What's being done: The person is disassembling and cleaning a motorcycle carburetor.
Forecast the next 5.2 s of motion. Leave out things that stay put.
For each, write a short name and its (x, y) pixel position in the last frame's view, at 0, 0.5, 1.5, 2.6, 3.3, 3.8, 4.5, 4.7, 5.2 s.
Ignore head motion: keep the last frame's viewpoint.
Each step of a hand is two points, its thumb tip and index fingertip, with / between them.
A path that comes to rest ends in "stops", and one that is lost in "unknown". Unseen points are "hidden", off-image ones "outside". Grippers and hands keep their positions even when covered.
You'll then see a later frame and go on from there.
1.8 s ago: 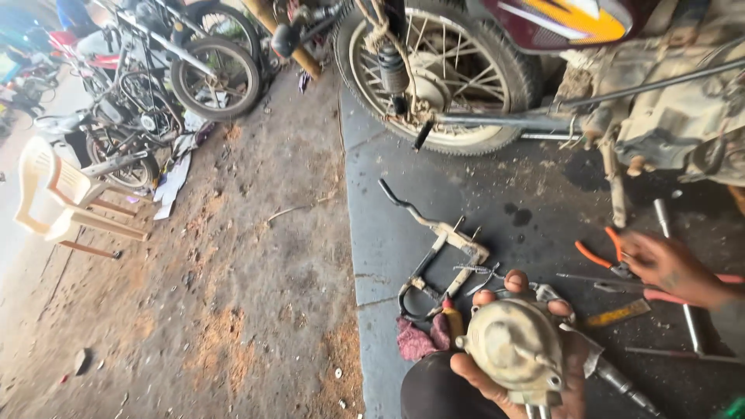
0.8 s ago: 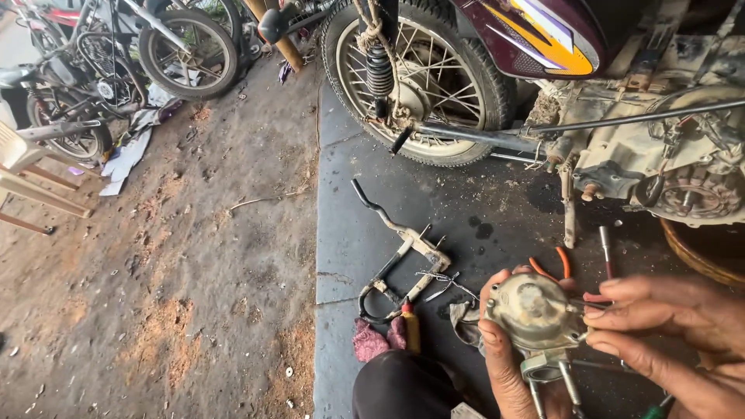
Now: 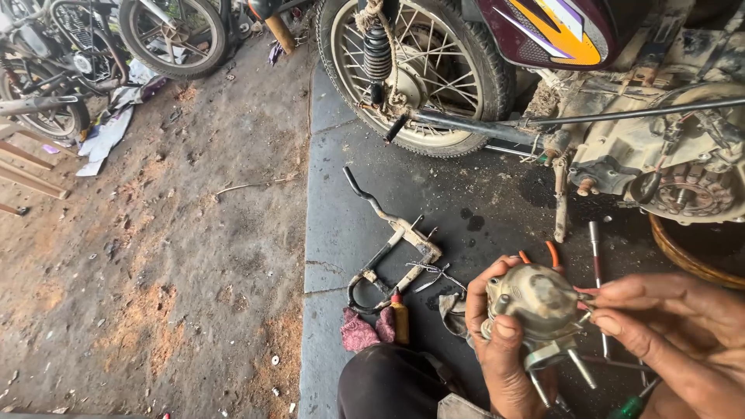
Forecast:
metal carburetor: (537, 305) (537, 303) (530, 304) (532, 310) (556, 327) (552, 323) (549, 319) (556, 319) (555, 316)
left hand: (503, 319)/(501, 265) (503, 318)/(504, 267) (496, 321)/(495, 268) (479, 308)/(517, 271) (496, 316)/(539, 283) (494, 310)/(535, 278) (495, 314)/(528, 273) (512, 323)/(526, 272) (534, 334)/(522, 275)
right hand: (613, 321)/(612, 295) (594, 323)/(584, 280) (590, 333)/(594, 278) (621, 367)/(531, 352) outside/(571, 390) (658, 418)/(575, 378) (642, 355)/(630, 308) (618, 363)/(617, 307) (611, 352)/(628, 299)

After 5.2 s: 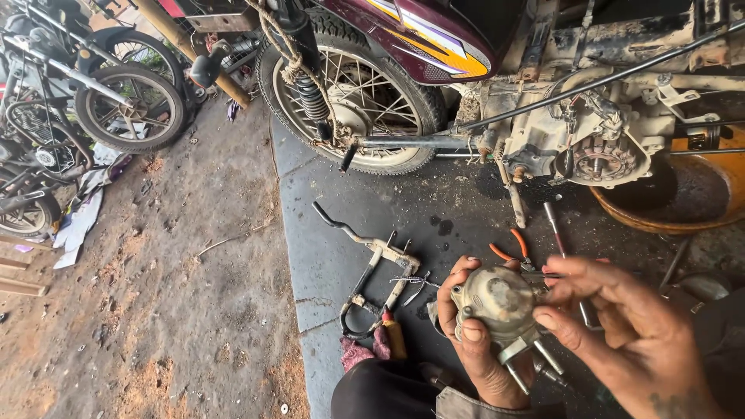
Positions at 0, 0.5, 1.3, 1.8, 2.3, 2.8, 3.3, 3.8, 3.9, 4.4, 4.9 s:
right hand: (556, 326)/(557, 275) (550, 330)/(556, 276) (544, 339)/(553, 278) (546, 331)/(547, 276) (547, 333)/(549, 287) (544, 336)/(551, 279) (548, 335)/(552, 280) (553, 326)/(550, 284) (552, 327)/(549, 288) (545, 332)/(548, 289) (542, 331)/(545, 288)

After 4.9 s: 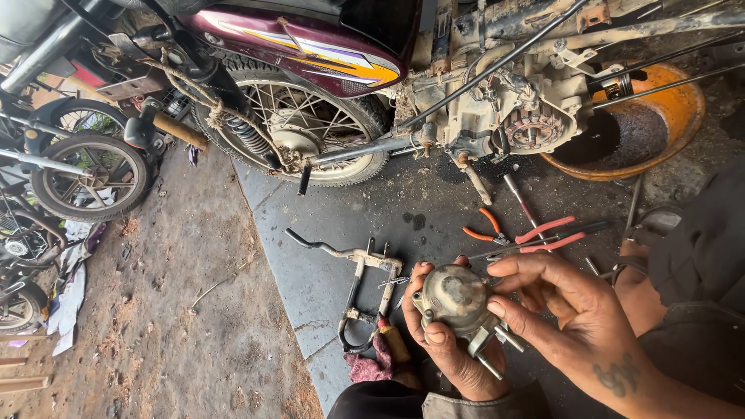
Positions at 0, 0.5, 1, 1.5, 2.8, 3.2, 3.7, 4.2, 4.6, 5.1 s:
metal carburetor: (455, 300) (456, 300) (456, 299) (456, 298) (461, 295) (462, 295) (459, 293) (464, 291) (468, 289) (466, 284)
left hand: (432, 334)/(424, 281) (431, 335)/(421, 281) (434, 332)/(421, 278) (437, 327)/(421, 278) (445, 322)/(429, 272) (446, 321)/(428, 275) (446, 320)/(428, 274) (456, 319)/(433, 272) (464, 311)/(440, 268) (467, 305)/(440, 265)
right hand: (501, 316)/(495, 273) (505, 310)/(496, 272) (503, 317)/(499, 274) (505, 315)/(496, 270) (507, 299)/(496, 258) (513, 296)/(499, 257) (516, 295)/(502, 264) (508, 295)/(496, 253) (512, 290)/(504, 243) (509, 285)/(503, 257)

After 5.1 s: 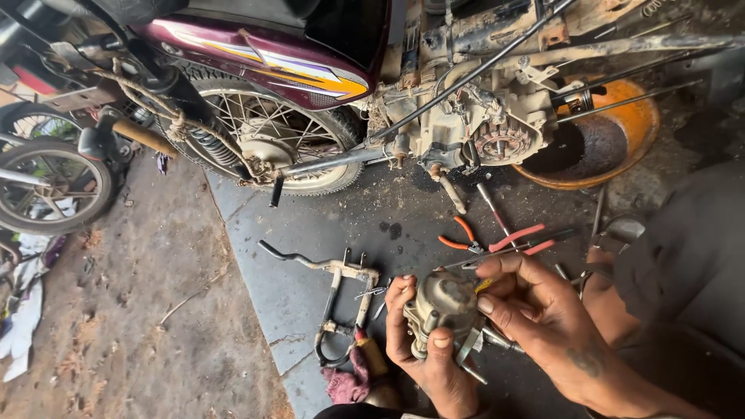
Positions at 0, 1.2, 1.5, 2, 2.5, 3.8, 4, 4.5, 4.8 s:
metal carburetor: (443, 307) (442, 330) (434, 343) (446, 360) (431, 313) (415, 350) (381, 363) (450, 376) (503, 412)
left hand: (443, 332)/(417, 288) (423, 366)/(407, 305) (390, 371)/(407, 309) (406, 389)/(414, 325) (442, 336)/(399, 293) (378, 353)/(375, 339) (381, 365)/(366, 352) (433, 378)/(418, 347) outside/(488, 367)
right hand: (487, 307)/(480, 278) (497, 342)/(486, 280) (498, 385)/(483, 317) (500, 391)/(506, 322) (477, 283)/(461, 258) (494, 261)/(490, 253) (461, 253)/(454, 250) (454, 267)/(439, 262) (520, 263)/(498, 248)

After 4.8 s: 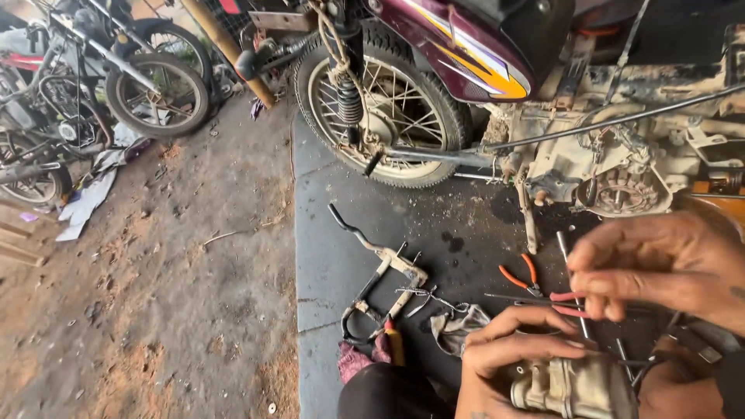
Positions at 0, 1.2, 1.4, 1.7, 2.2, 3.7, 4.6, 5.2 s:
metal carburetor: (573, 388) (575, 400) (574, 399) (562, 363) (561, 344) (555, 345) (546, 339) (548, 345)
left hand: (579, 414)/(567, 346) outside/(576, 372) outside/(581, 370) (611, 406)/(571, 332) (607, 380)/(560, 312) (602, 374)/(548, 318) (593, 379)/(520, 298) (601, 385)/(539, 309)
right hand: (605, 284)/(586, 263) (624, 405)/(577, 372) (611, 394)/(566, 356) (585, 358)/(556, 317) (587, 335)/(561, 294) (568, 337)/(535, 279) (567, 339)/(527, 290) (567, 343)/(531, 297)

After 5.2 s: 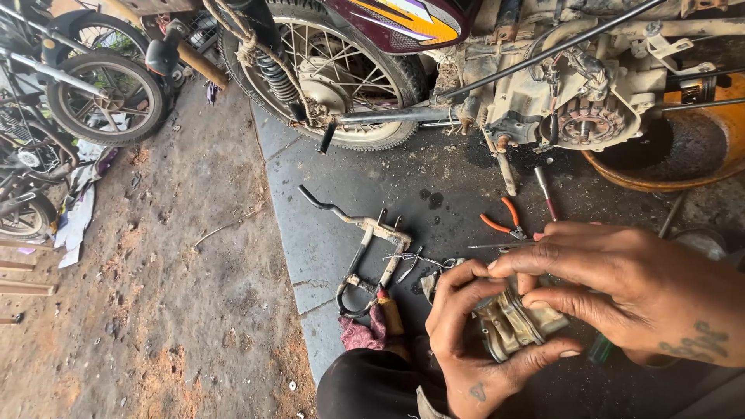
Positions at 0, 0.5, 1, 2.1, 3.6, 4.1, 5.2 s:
metal carburetor: (519, 320) (524, 325) (524, 326) (520, 321) (510, 310) (508, 310) (511, 300)
left hand: (575, 358)/(504, 285) (577, 358)/(520, 301) (578, 355)/(519, 304) (572, 347)/(510, 299) (556, 336)/(503, 286) (551, 331)/(477, 284) (558, 321)/(485, 278)
right hand: (541, 312)/(498, 269) (547, 321)/(499, 275) (553, 320)/(503, 270) (545, 321)/(494, 271) (540, 313)/(486, 261) (523, 305)/(492, 256) (528, 293)/(491, 253)

